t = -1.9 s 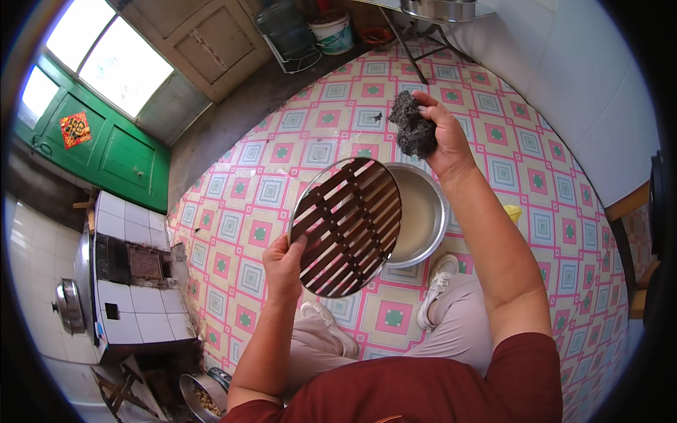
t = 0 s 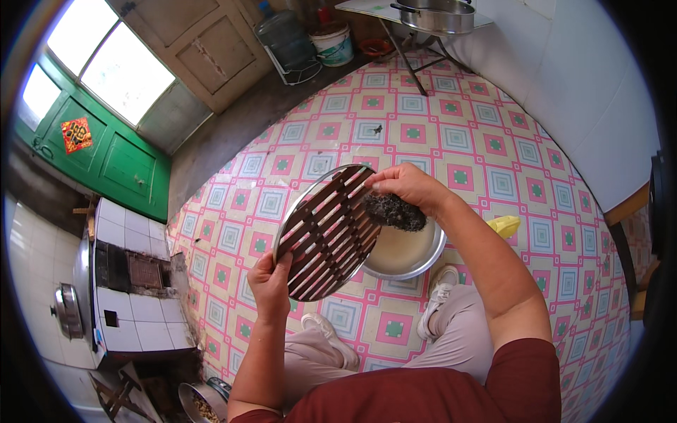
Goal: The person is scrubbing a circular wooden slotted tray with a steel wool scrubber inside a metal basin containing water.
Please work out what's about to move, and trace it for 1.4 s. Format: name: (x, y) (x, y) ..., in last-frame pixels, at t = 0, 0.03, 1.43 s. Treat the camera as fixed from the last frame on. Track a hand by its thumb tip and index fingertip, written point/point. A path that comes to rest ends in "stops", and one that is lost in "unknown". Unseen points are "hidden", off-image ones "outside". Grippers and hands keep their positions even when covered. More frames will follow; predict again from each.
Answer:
round wooden slotted tray: (329, 233) (329, 233) (343, 239)
steel wool scrubber: (395, 210) (393, 210) (408, 161)
right hand: (372, 186)/(366, 188) (371, 184)/(366, 188) (417, 138)/(407, 139)

